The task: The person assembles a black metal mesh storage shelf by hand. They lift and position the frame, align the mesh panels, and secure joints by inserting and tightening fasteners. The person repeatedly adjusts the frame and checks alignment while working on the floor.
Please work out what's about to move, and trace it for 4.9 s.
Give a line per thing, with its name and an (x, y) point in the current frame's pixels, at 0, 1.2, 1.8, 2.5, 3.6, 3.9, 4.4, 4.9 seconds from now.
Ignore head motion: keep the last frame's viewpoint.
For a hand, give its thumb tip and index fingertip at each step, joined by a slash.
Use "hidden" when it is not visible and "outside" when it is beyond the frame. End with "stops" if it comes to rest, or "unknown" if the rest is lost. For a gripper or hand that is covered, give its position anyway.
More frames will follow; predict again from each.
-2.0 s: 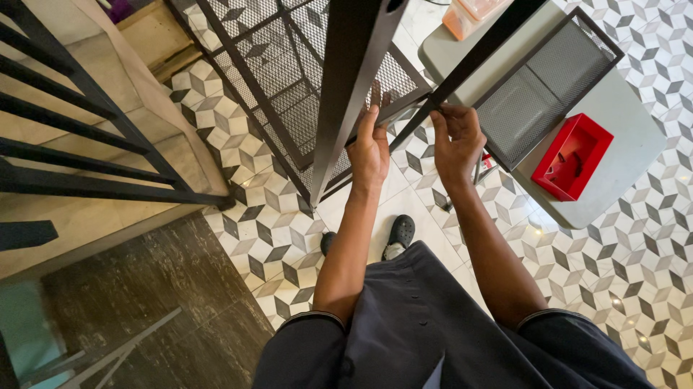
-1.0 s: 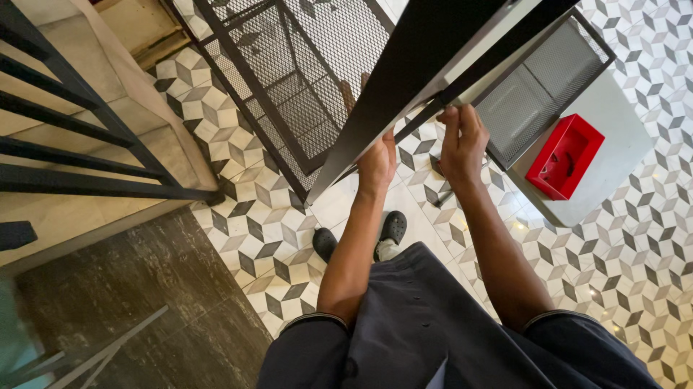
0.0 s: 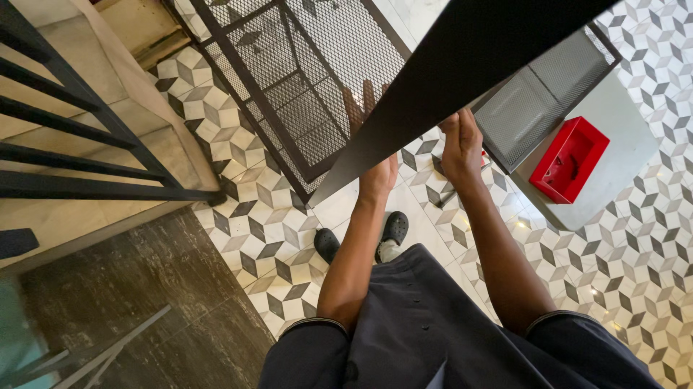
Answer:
black mesh shelf panel: (301, 67) (296, 66) (296, 75) (314, 58) (385, 63) (395, 67) (399, 57) (393, 48)
left hand: (382, 128)/(385, 128) (373, 137)/(378, 136) (380, 158)/(386, 140) (394, 144)/(397, 140) (424, 134)/(427, 134) (431, 133)/(434, 131) (436, 130)/(440, 128) (433, 126)/(438, 122)
right hand: (453, 114)/(443, 127) (447, 126)/(438, 142) (439, 145)/(435, 142) (468, 136)/(462, 159) (492, 132)/(479, 156) (502, 127)/(491, 148) (507, 126)/(499, 146) (512, 121)/(494, 141)

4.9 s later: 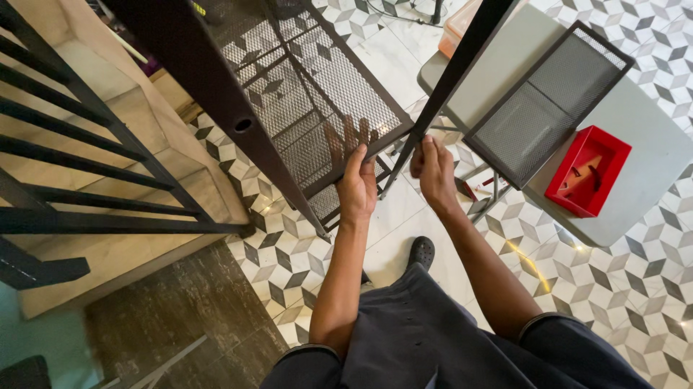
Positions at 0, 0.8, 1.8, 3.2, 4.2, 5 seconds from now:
black mesh shelf panel: (303, 89) (295, 82) (300, 78) (300, 71) (298, 86) (309, 100)
left hand: (358, 149)/(364, 145) (357, 141)/(364, 141) (360, 141)/(368, 138) (362, 141)/(370, 134) (356, 150)/(364, 142) (357, 157)/(368, 159)
right hand: (431, 135)/(419, 155) (424, 136)/(423, 146) (432, 126)/(420, 142) (431, 127)/(427, 147) (422, 137)/(414, 157) (418, 156)/(414, 167)

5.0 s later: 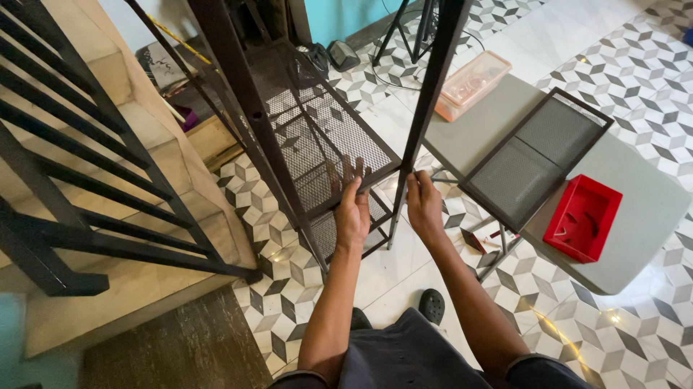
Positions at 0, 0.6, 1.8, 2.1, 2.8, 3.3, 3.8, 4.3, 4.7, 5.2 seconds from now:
black mesh shelf panel: (309, 128) (310, 132) (313, 126) (315, 121) (292, 136) (258, 134) (234, 147) (227, 119) (227, 111) (225, 111)
left hand: (355, 179)/(365, 181) (356, 182)/(363, 181) (362, 177)/(365, 175) (363, 175)/(365, 173) (347, 179)/(350, 176) (318, 174)/(318, 166) (298, 182)/(312, 172) (285, 166)/(308, 168) (281, 161)/(277, 164) (285, 148)/(269, 139)
right hand: (412, 177)/(409, 188) (413, 174)/(408, 187) (426, 172)/(427, 156) (429, 148)/(406, 141) (396, 138)/(377, 139) (338, 122)/(326, 122) (295, 131)/(285, 127) (281, 111)/(273, 102) (276, 109)/(270, 104) (271, 111)/(266, 110)

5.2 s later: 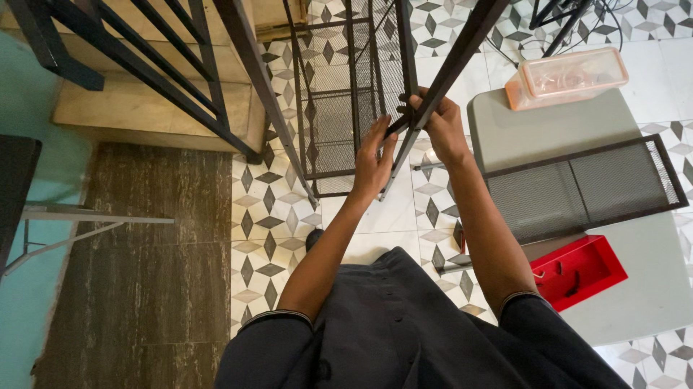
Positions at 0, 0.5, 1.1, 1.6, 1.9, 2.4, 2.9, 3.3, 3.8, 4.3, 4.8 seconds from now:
black metal shelf frame: (342, 104) (342, 104) (342, 104) (294, 140) (292, 143) (287, 147) (286, 165) (292, 187) (286, 221) (248, 260) (244, 267)
black mesh shelf panel: (381, 67) (380, 70) (338, 81) (320, 131) stops
left hand: (394, 137)/(388, 117) (390, 136)/(382, 115) (356, 177)/(339, 152) (253, 140)/(206, 126) (244, 133)/(244, 116) (242, 134)/(240, 116) (242, 152)/(240, 134) (247, 171)/(246, 151) (241, 197)/(239, 178) (218, 230)/(220, 208) (228, 235)/(220, 214)
right hand: (416, 99)/(412, 92) (419, 105)/(408, 101) (399, 150)/(398, 140) (365, 123)/(372, 102) (363, 125)/(359, 111) (361, 126)/(358, 113) (361, 144)/(357, 130) (369, 164)/(366, 149) (362, 191)/(359, 175) (342, 214)/(340, 198) (348, 208)/(353, 186)

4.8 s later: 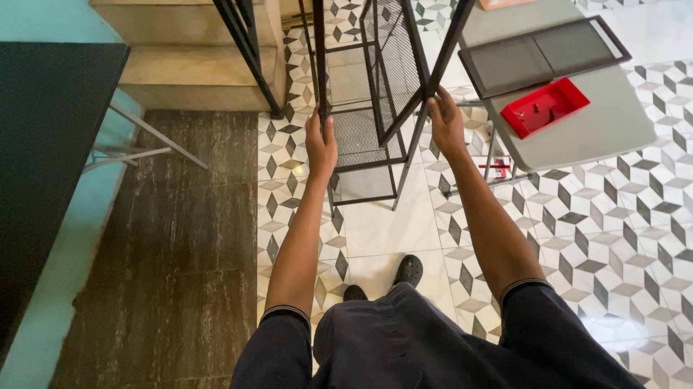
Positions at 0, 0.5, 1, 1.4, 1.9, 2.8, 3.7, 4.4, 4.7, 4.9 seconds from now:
black metal shelf frame: (363, 113) (470, 260) stops
small black bolt: hidden hidden hidden hidden hidden (624, 212) (551, 197) (427, 213) (385, 204) (360, 188)
left hand: (330, 117)/(322, 101) (390, 160)/(360, 148) (475, 227)/(455, 209) (505, 254)/(489, 231) (566, 258)/(557, 230) (605, 241)/(593, 214) (527, 239)/(505, 219) (426, 238)/(404, 222) (374, 228)/(353, 214) (347, 213)/(326, 198)
right hand: (431, 101)/(433, 84) (470, 117)/(470, 97) (508, 201)/(498, 192) (534, 231)/(527, 219) (611, 254)/(605, 242) (624, 223)/(624, 214) (546, 198)/(545, 192) (429, 216)/(422, 211) (385, 209)/(382, 202) (361, 186)/(358, 180)

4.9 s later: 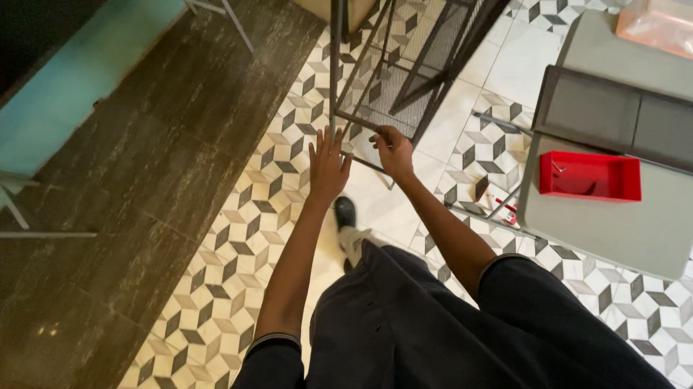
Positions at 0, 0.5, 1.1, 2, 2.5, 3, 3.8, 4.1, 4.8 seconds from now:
black metal shelf frame: (392, 78) (392, 78) (392, 78) (392, 78) (392, 78) (392, 78) (500, 19) (507, 8) (519, 21)
small black bolt: (376, 137) (382, 75) hidden hidden hidden hidden hidden hidden hidden
left hand: (351, 156)/(338, 131) (338, 98)/(329, 73) (360, 31)/(362, 4) (429, 43)/(450, 23) (461, 43)/(482, 24) (490, 21)/(517, 0) outside outside outside
right hand: (378, 136)/(378, 129) (381, 82)/(380, 80) (419, 45)/(415, 45) (450, 51)/(451, 51) (472, 63)/(473, 64) (480, 66)/(480, 69) (441, 124)/(432, 132) (450, 125)/(441, 127) (475, 139)/(467, 140)

